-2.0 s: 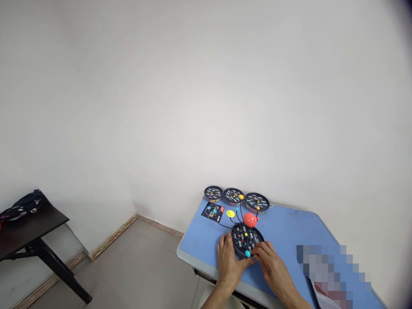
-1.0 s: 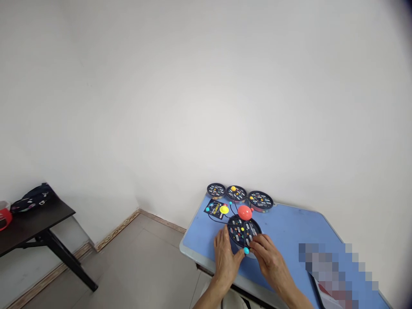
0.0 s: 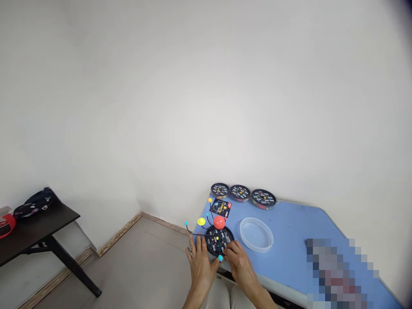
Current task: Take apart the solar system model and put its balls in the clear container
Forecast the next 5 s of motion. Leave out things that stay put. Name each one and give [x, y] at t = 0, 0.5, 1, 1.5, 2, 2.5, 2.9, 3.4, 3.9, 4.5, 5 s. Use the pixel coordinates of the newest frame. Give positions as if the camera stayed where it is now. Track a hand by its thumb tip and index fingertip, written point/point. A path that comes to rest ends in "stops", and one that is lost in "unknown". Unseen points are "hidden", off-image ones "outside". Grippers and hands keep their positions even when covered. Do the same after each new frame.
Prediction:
black solar system model base with arms: [219, 240] [220, 239] [228, 236] [243, 236] [257, 232] [254, 231] [254, 231] [254, 231] [255, 232] [258, 233] [260, 233]
clear round plastic container: [256, 234] [256, 234] [261, 236] [291, 254] [262, 260] [234, 265] [214, 233] stops
red sun ball half: [220, 221] [221, 221] [228, 218] [243, 217] [258, 214] [256, 214] stops
red sun ball half: [220, 226] [221, 226] [228, 223] [243, 222] [258, 218] [256, 218] [256, 218] [256, 218] [256, 218] [256, 218] [256, 214]
yellow ringed planet ball: [202, 221] [203, 221] [212, 220] [228, 217] [241, 213] [239, 210] stops
small turquoise planet ball: [220, 257] [225, 258] [241, 257] [263, 254] [272, 248] [266, 242] stops
small blue planet ball: [187, 223] [187, 223] [194, 221] [208, 217] [222, 212] stops
left hand: [214, 255]/[204, 237] [216, 254]/[204, 237] [223, 250]/[209, 234] [237, 249]/[222, 231] [256, 245]/[236, 227] [203, 252]/[204, 240] [195, 250]/[194, 234] [221, 252]/[225, 237] [250, 230]/[253, 227] [258, 221]/[258, 229] [258, 218]/[257, 225]
right hand: [226, 251]/[223, 259] [259, 248]/[255, 241] [268, 248]/[269, 251] [300, 277]/[300, 275] unknown

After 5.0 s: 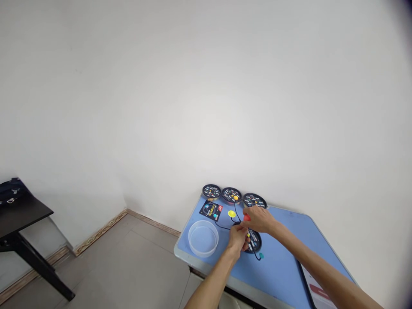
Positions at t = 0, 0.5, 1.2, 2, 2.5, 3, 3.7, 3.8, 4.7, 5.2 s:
red sun ball half: [247, 217] [248, 218] [248, 210] [205, 235] [199, 238] [199, 240] stops
red sun ball half: [247, 220] [248, 221] [248, 214] [209, 236] [207, 239] [209, 239] stops
left hand: [248, 224]/[247, 231] [247, 227]/[248, 232] [248, 226]/[249, 232] [208, 245]/[205, 226] [200, 245]/[199, 238] [208, 245]/[205, 245] [232, 233]/[230, 224] [234, 227]/[230, 220] [234, 220]/[238, 222] [233, 218]/[239, 220]
right hand: [247, 222]/[247, 220] [250, 222]/[247, 220] [249, 216]/[247, 213] [203, 242]/[204, 244] [207, 241]/[206, 238] [212, 235]/[210, 233] [232, 205]/[232, 206] [230, 207]/[231, 208] [234, 216]/[229, 214] [231, 212]/[233, 212]

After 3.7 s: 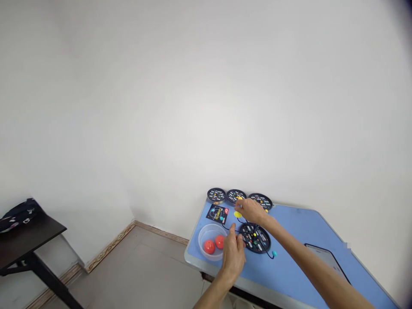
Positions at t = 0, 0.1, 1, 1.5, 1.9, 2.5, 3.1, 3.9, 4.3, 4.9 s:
yellow ringed planet ball: [238, 215] [238, 215] [237, 214] hidden hidden hidden hidden [239, 216] [231, 240] [224, 265]
left hand: [240, 234]/[237, 226] [241, 229]/[237, 222] [241, 221]/[245, 223] [240, 219]/[246, 221] [240, 220]/[244, 225] [242, 218]/[244, 225] [244, 218]/[246, 227] [238, 222]/[235, 221] [223, 248]/[222, 238] [226, 271]/[227, 258]
right hand: [237, 207]/[237, 207] [235, 209]/[236, 210] [240, 218]/[235, 216] [237, 214]/[239, 214] [235, 215]/[238, 213] [237, 216]/[237, 215] [239, 219]/[236, 218] [241, 222]/[233, 214] [233, 240]/[226, 243] [227, 264]/[221, 271]

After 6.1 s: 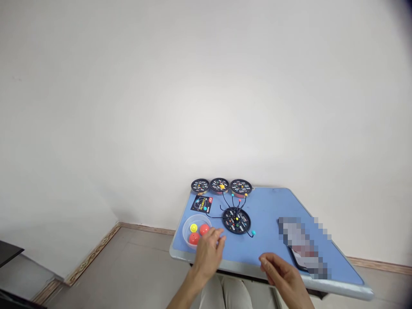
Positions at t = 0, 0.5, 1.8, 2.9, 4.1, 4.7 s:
left hand: [223, 235]/[226, 231] [249, 236]/[253, 246] [252, 236]/[257, 248] [253, 237]/[258, 249] unknown
right hand: [261, 258]/[259, 267] [249, 228]/[251, 236] [259, 237]/[255, 243] [261, 239]/[254, 243] [215, 228]/[212, 233] [207, 227]/[207, 232]

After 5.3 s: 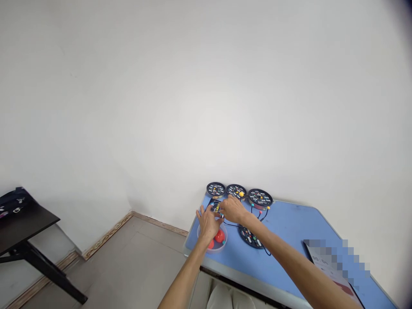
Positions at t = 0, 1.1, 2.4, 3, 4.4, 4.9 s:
left hand: [221, 219]/[221, 217] [220, 218]/[222, 208] [222, 218]/[222, 208] [221, 219]/[224, 214] stops

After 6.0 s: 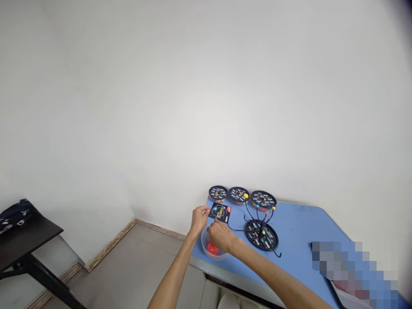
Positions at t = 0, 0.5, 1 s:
left hand: [208, 210]/[212, 209] [241, 201]/[241, 197] [249, 200]/[248, 204]
right hand: [211, 236]/[212, 235] [246, 188]/[247, 191] [244, 196]/[247, 199]

